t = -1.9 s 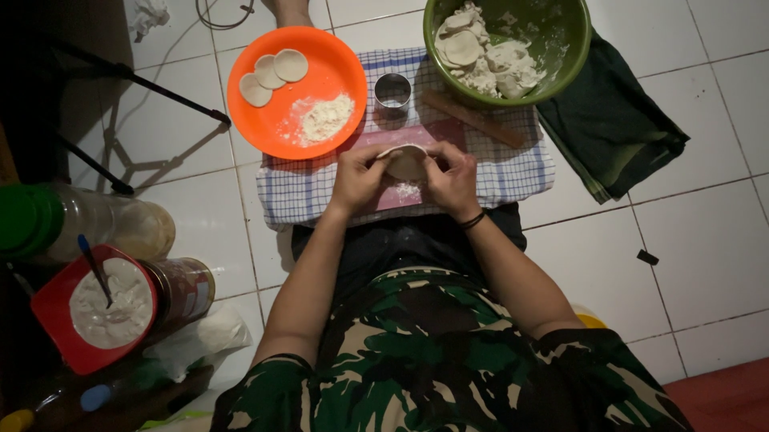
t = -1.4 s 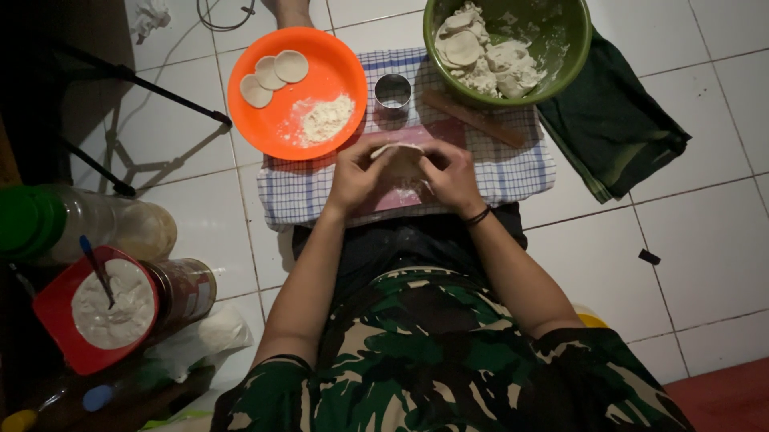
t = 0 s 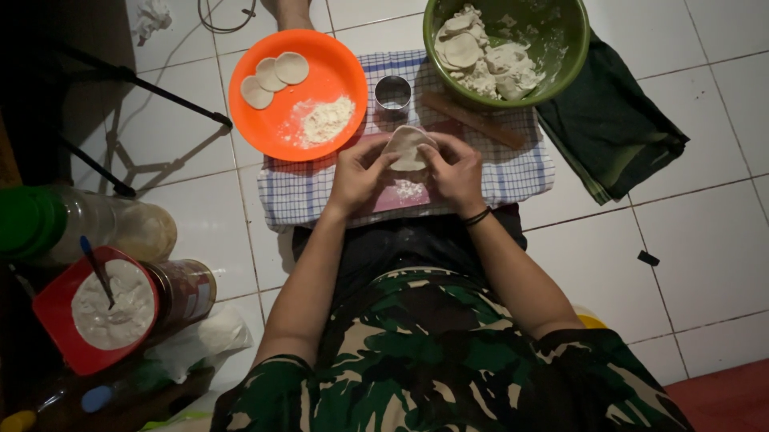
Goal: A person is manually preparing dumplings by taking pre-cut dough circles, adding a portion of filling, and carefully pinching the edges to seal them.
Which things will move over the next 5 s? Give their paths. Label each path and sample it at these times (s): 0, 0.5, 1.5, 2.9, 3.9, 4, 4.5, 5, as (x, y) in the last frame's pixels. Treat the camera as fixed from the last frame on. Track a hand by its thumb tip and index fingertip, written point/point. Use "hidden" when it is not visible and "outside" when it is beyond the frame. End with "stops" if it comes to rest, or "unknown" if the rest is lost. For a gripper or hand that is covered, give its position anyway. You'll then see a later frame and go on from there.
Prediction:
flat piece of white dough: (408, 149) (409, 150) (397, 162) (395, 158) (400, 150) (400, 150) (392, 157) (405, 164)
left hand: (396, 152)/(394, 136) (399, 156)/(399, 135) (381, 142)/(385, 139) (385, 148)/(387, 145) (390, 144)/(390, 132) (395, 155)/(393, 134) (388, 144)/(380, 130) (390, 148)/(387, 143)
right hand: (421, 147)/(425, 137) (427, 145)/(426, 139) (405, 167)/(410, 152) (408, 167)/(412, 157) (414, 158)/(413, 158) (414, 157)/(412, 154) (401, 170)/(409, 158) (422, 152)/(417, 147)

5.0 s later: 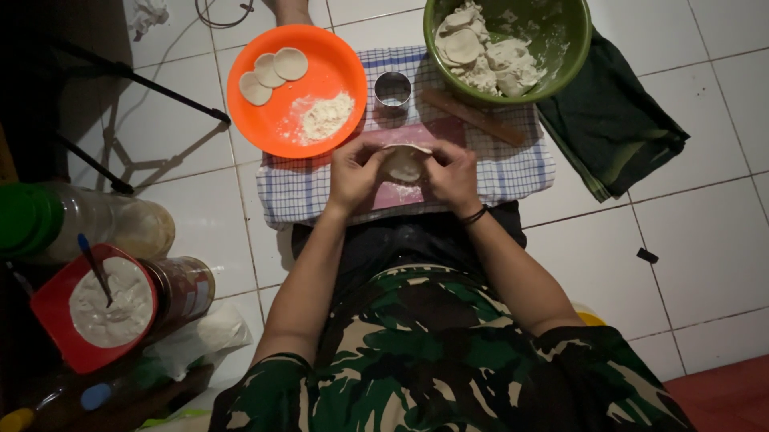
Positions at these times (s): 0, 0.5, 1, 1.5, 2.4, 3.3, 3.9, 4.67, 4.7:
left hand: (390, 146)/(386, 141) (393, 148)/(392, 141) (398, 155)/(398, 151) (394, 144)/(394, 137) (393, 148)/(392, 142) (397, 156)/(397, 141) (394, 160)/(398, 136) (399, 156)/(400, 148) (399, 154)/(400, 148)
right hand: (422, 150)/(417, 145) (416, 156)/(413, 144) (417, 160)/(414, 152) (409, 154)/(413, 149) (411, 151)/(417, 143) (419, 161)/(413, 135) (415, 168)/(406, 139) (418, 159)/(414, 146) (418, 158)/(414, 145)

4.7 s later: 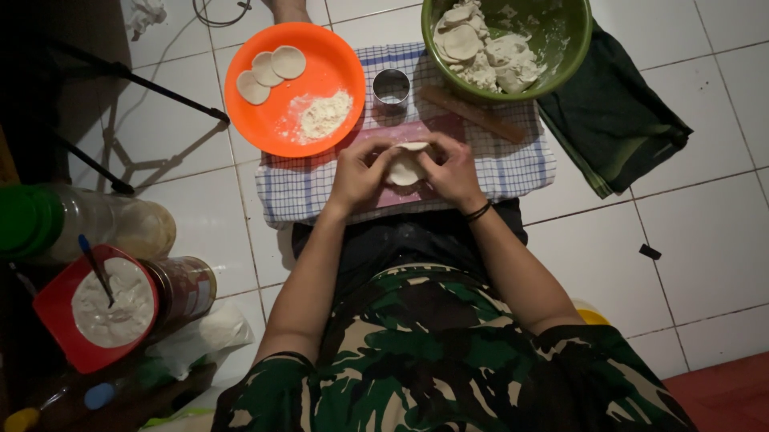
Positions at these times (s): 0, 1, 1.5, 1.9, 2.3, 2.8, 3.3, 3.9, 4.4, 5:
flat piece of white dough: (406, 164) (401, 168) (401, 168) (403, 168) (402, 168) (399, 170) (396, 163) (395, 158) (401, 150) (400, 150)
left hand: (398, 152)/(399, 146) (393, 148)/(400, 149) (400, 152)/(402, 150) (403, 155)/(402, 148) (402, 155)/(400, 145) (396, 149)/(394, 145) (386, 145)/(387, 140) (387, 143)/(388, 138) (398, 158)/(386, 126) (394, 144)/(384, 115)

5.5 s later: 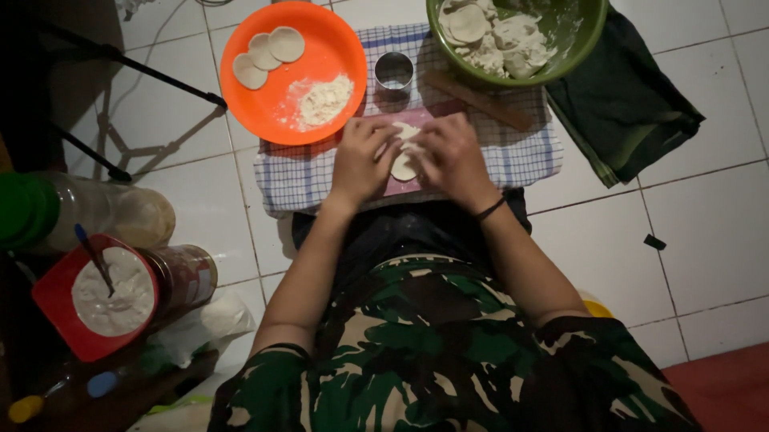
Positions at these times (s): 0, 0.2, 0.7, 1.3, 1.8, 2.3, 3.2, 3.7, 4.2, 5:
left hand: (403, 142)/(401, 130) (400, 145)/(400, 137) (397, 162)/(399, 146) (407, 169)/(411, 144) (411, 187)/(410, 139) (396, 181)/(390, 162) (294, 117)/(294, 111) (289, 122)/(289, 116) (290, 130)/(289, 120) (398, 154)/(402, 143)
right hand: (412, 153)/(410, 144) (402, 188)/(398, 156) (408, 196)/(399, 159) (453, 129)/(455, 117) (415, 158)/(413, 137) (381, 120)/(380, 114) (337, 100)/(345, 104) (340, 100)/(347, 101) (336, 100)/(333, 100) (417, 168)/(406, 157)

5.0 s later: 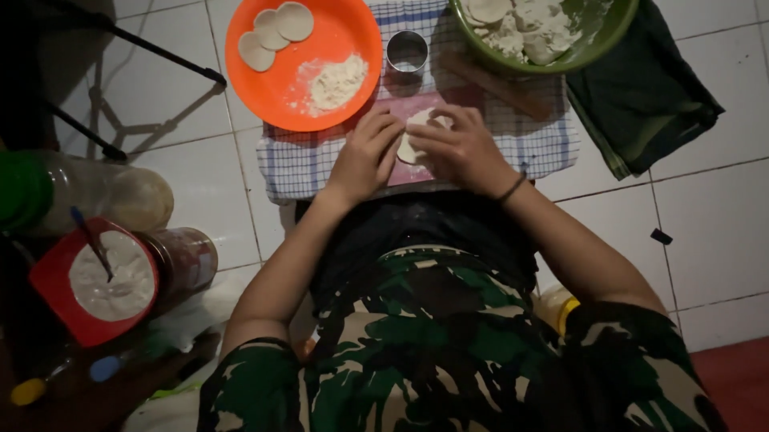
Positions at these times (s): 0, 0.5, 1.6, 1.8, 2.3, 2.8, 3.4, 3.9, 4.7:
flat piece of white dough: (419, 136) (421, 135) (423, 133) (431, 138) (428, 138) (435, 130) stops
wooden rolling pin: (496, 85) (496, 85) (496, 85) (496, 85) (492, 85) (439, 131) (431, 141) (436, 141) (430, 120)
left hand: (401, 138)/(405, 126) (396, 141)/(404, 127) (421, 158)/(415, 130) (415, 147)/(414, 126) (418, 148)/(412, 123) (411, 145)/(411, 127) (417, 157)/(415, 141) (425, 166)/(430, 139) (420, 128)/(418, 99)
right hand: (420, 152)/(409, 140) (427, 171)/(416, 156) (429, 147)/(425, 130) (450, 132)/(446, 122) (512, 123)/(519, 117) (457, 140)/(459, 125) (443, 157)/(441, 132) (426, 173)/(424, 141) (423, 138)/(419, 106)

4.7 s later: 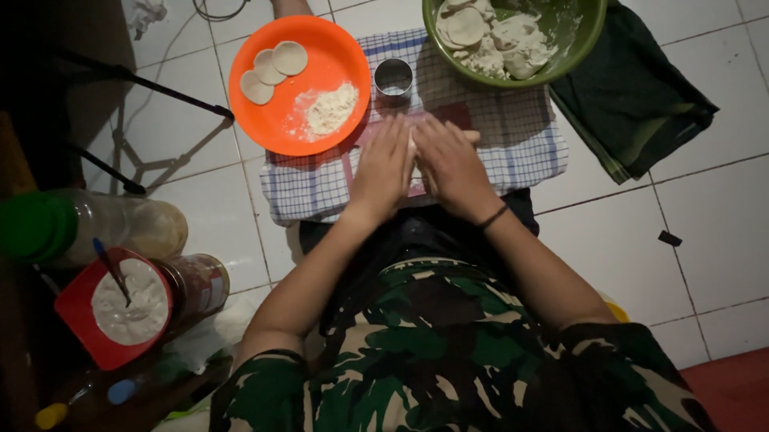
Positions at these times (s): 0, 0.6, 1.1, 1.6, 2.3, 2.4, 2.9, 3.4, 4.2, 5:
wooden rolling pin: (419, 142) (421, 143) (422, 168) (418, 142) (420, 146) (418, 140) (423, 166) (418, 140) stops
left hand: (414, 150)/(410, 123) (416, 150)/(410, 124) (420, 195)/(415, 166) (418, 140)/(406, 116) (414, 152)/(409, 128) (415, 135)/(409, 114) (420, 192)/(416, 163) (412, 137)/(404, 118) stops
right hand: (417, 158)/(411, 129) (419, 155)/(413, 125) (432, 199)/(421, 167) (416, 146)/(413, 121) (416, 160)/(413, 131) (411, 143)/(410, 116) (425, 199)/(421, 166) (411, 143)/(412, 119) (411, 140)/(413, 111) (414, 147)/(414, 123)

